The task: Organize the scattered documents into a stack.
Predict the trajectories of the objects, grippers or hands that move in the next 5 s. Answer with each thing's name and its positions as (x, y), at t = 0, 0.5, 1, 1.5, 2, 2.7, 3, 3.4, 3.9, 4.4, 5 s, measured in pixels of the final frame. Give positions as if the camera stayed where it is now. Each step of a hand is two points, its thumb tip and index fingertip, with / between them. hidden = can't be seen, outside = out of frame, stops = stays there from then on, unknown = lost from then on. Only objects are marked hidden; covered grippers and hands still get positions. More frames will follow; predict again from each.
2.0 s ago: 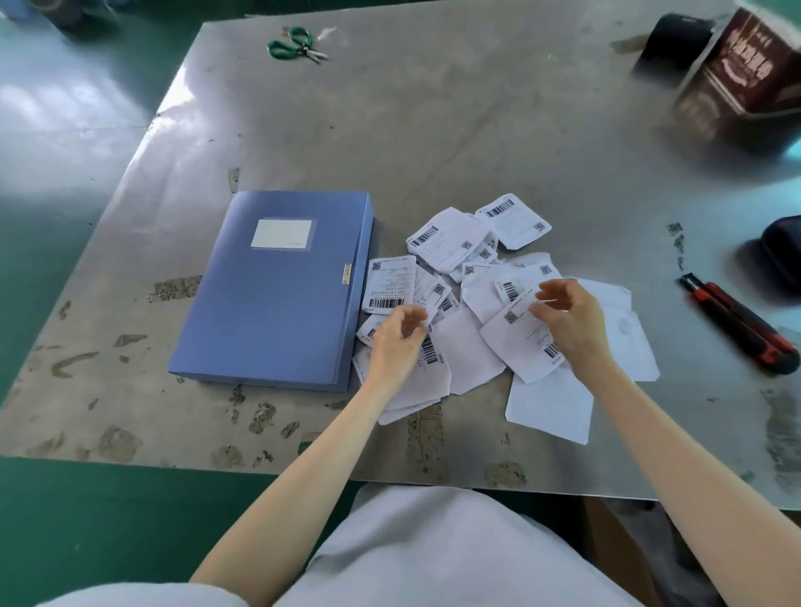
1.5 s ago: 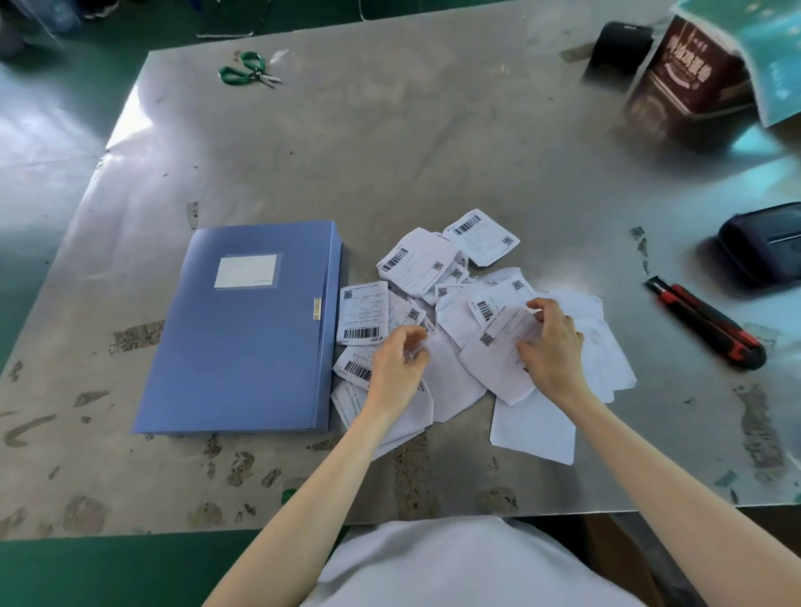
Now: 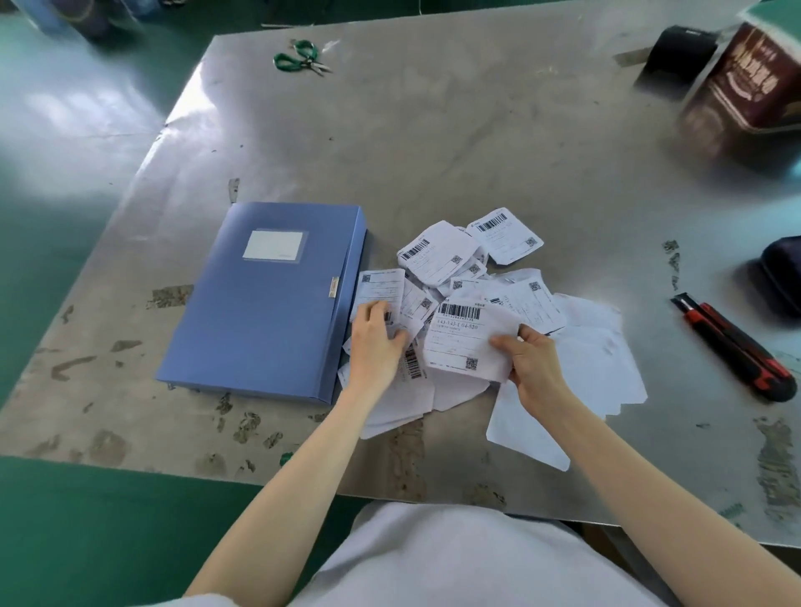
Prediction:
stack of white shipping labels: (471, 338) (456, 332) (460, 336) (465, 349) (460, 351) (460, 355) (468, 353) (478, 346) (467, 341) (447, 355) (461, 347)
white barcode label: (379, 298) (379, 301) (381, 330) (393, 315) (420, 353) hidden hidden hidden hidden hidden hidden
white barcode label: hidden hidden (386, 295) (386, 295) (386, 295) (406, 299) (412, 302) (407, 306) (415, 325) (431, 354) hidden
left hand: (400, 327)/(387, 302) (384, 322)/(382, 315) (405, 361)/(386, 335) (376, 321)/(371, 318) (390, 346)/(394, 350) (415, 324)/(381, 283) (413, 325)/(386, 278) (379, 289)/(382, 271) (399, 304)/(403, 294) (422, 332)/(421, 322) (399, 368)/(395, 335)
right hand: (489, 341)/(488, 324) (479, 336)/(481, 323) (484, 338)/(487, 329) (486, 345)/(483, 327) (475, 335)/(470, 328) (467, 361)/(475, 339) (475, 360)/(483, 341) (484, 354)/(492, 333) (469, 346)/(477, 330) (443, 361)/(453, 339) (473, 353)/(473, 333)

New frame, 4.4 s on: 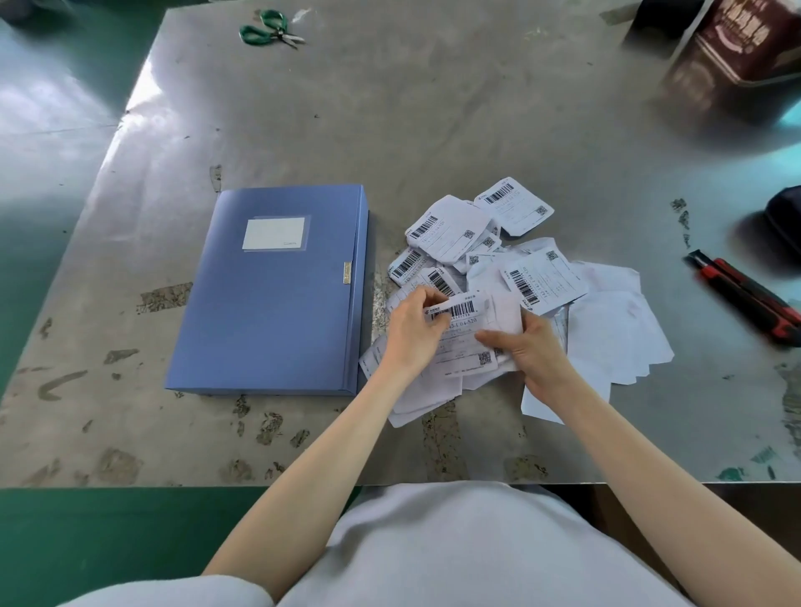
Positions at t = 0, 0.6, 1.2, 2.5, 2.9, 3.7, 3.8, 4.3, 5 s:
stack of white shipping labels: (478, 333) (489, 323) (485, 328) (485, 330) (479, 328) (457, 344) (456, 344) (440, 339) (440, 338)
white barcode label: (425, 384) (424, 371) (424, 330) hidden hidden hidden hidden hidden hidden
white barcode label: hidden hidden (417, 394) (418, 386) (430, 354) hidden hidden hidden hidden
left hand: (447, 312)/(446, 301) (423, 351)/(415, 318) (403, 313)/(414, 312) (410, 345)/(409, 330) (410, 324)/(405, 320) (440, 317)/(432, 309) (437, 325)/(435, 310) (423, 343)/(411, 316) (423, 335)/(422, 320)
right hand: (473, 339)/(479, 316) (500, 329)/(499, 307) (496, 331)/(493, 312) (492, 337)/(494, 315) (485, 335)/(488, 310) (463, 336)/(488, 311) (461, 336)/(485, 312) (458, 344)/(456, 316) (543, 288)/(539, 259)

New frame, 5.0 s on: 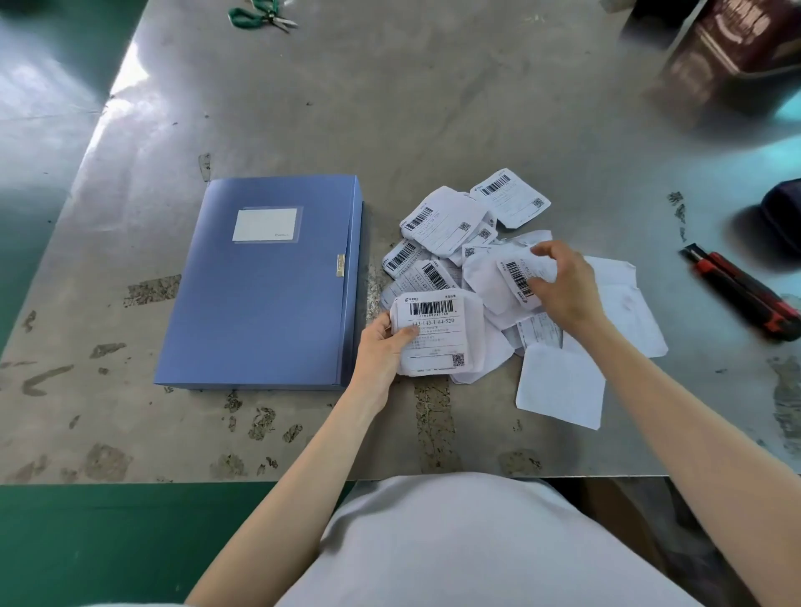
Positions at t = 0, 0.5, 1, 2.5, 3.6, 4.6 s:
white barcode label: (528, 275) (530, 284) (527, 288) (457, 306) hidden hidden
white barcode label: hidden hidden hidden (526, 280) (503, 285) (501, 279)
left hand: (418, 329)/(417, 313) (422, 326)/(422, 313) (420, 327)/(422, 313) (419, 320)/(420, 310) (403, 338)/(408, 323) (406, 336)/(406, 321)
right hand: (539, 281)/(535, 252) (534, 275)/(514, 248) (537, 289)/(522, 254) (486, 300)/(490, 297) (488, 302)/(517, 274) (521, 279)/(519, 274)

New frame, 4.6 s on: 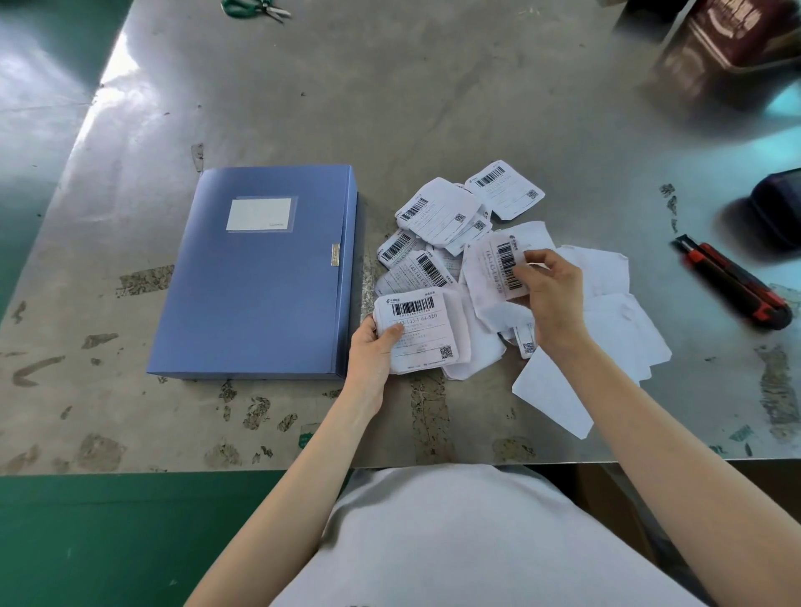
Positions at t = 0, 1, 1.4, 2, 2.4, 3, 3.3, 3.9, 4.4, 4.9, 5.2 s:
stack of white shipping labels: (421, 330) (428, 338) (414, 346) (407, 343) (380, 331) (381, 347) (385, 348) (388, 350) (389, 333) (376, 322) (370, 316)
white barcode label: (496, 268) (425, 337) hidden hidden hidden hidden hidden hidden hidden hidden hidden
white barcode label: (418, 273) (418, 273) (418, 273) (411, 262) (417, 235) (405, 327) (403, 340) (412, 345) hidden hidden hidden
left hand: (401, 326)/(401, 311) (413, 321)/(417, 312) (394, 333)/(400, 325) (385, 327)/(390, 322) (360, 318)/(365, 309) (361, 328)/(373, 326) (363, 317)/(370, 325) (366, 321)/(378, 323) (378, 328)/(373, 314) (369, 338)/(358, 311) (357, 328)/(350, 306)
right hand: (515, 268)/(513, 263) (431, 305)/(430, 297) (439, 285)/(454, 264) (445, 267)/(443, 259) (451, 252)/(460, 241) (424, 299)/(419, 282) (420, 312)/(414, 294) (430, 309)/(417, 294) (395, 300)/(414, 267) (396, 329)/(389, 300) (419, 310)/(417, 286)

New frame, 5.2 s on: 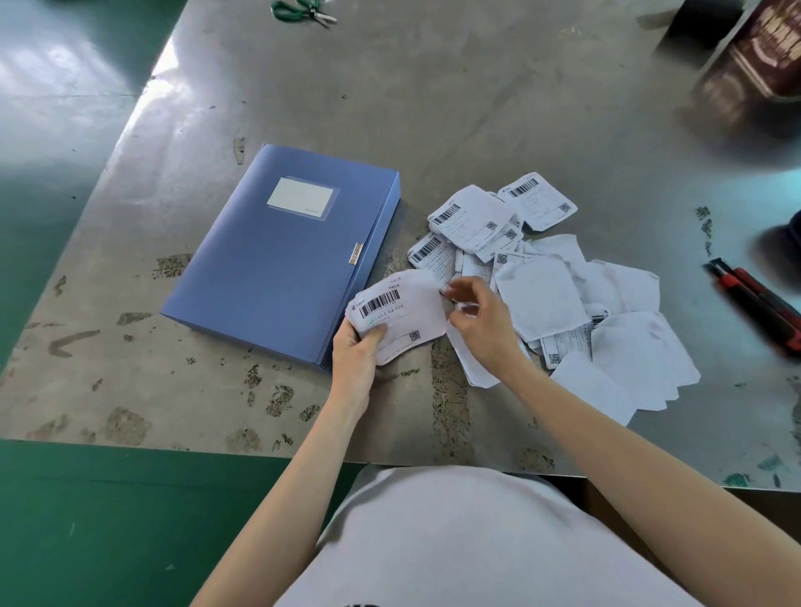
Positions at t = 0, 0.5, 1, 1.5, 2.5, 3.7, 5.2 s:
stack of white shipping labels: (398, 314) (400, 330) (402, 333) (400, 334) (407, 335) (403, 341) (420, 341)
white barcode label: (479, 357) (480, 340) (480, 339) (485, 349) (461, 307) (439, 330) hidden
left hand: (384, 326)/(379, 303) (385, 334)/(385, 314) (387, 338)/(387, 318) (386, 338)/(383, 317) (395, 333)/(393, 311) (398, 326)/(396, 314) (406, 332)/(408, 321)
right hand: (448, 312)/(447, 289) (449, 358)/(475, 312) (456, 353)/(462, 307) (455, 353)/(466, 322) (484, 302)/(498, 291) (462, 311)/(465, 305) (523, 299)/(523, 298)

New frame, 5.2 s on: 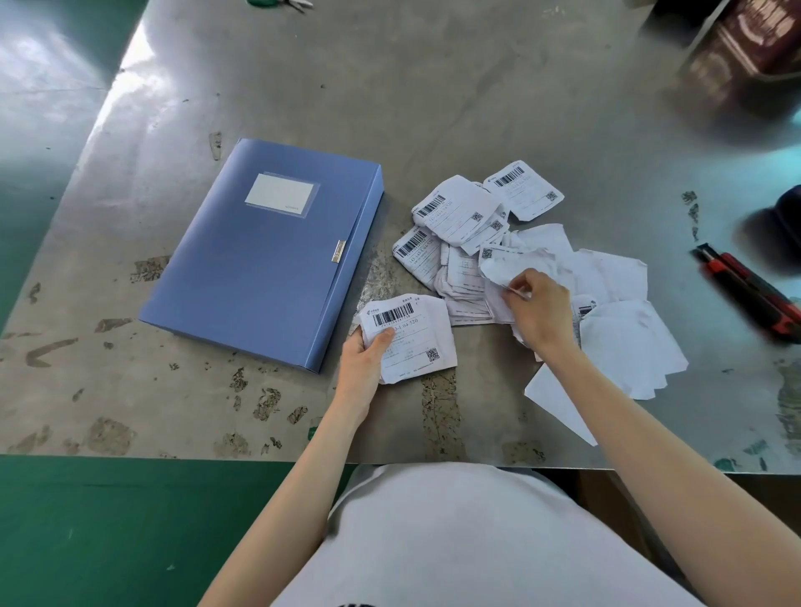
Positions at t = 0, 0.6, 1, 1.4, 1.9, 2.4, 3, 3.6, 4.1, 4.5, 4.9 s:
stack of white shipping labels: (408, 338) (406, 338) (404, 341) (405, 342) (396, 341) (393, 345) (393, 342) (406, 338) (409, 340) (412, 337) (406, 313)
white barcode label: (516, 273) (474, 273) (411, 321) (411, 330) (451, 341) (427, 347) (436, 352) (422, 339) (424, 332) hidden hidden
left hand: (393, 329)/(395, 319) (391, 329)/(391, 320) (375, 317)/(389, 322) (378, 330)/(387, 329) (385, 330)/(389, 327) (391, 329)/(396, 326) (381, 321)/(394, 327) (377, 321)/(392, 325) (377, 325)/(395, 324) (388, 327)/(393, 317) (396, 311)/(389, 290)
right hand: (511, 292)/(510, 291) (500, 262)/(499, 254) (420, 345)/(418, 341) (433, 328)/(426, 331) (459, 314)/(453, 306) (415, 316)/(383, 310) (423, 317)/(417, 310) (446, 323)/(449, 312) (445, 300)/(441, 297) (426, 315)/(436, 283) (421, 311)/(434, 270)

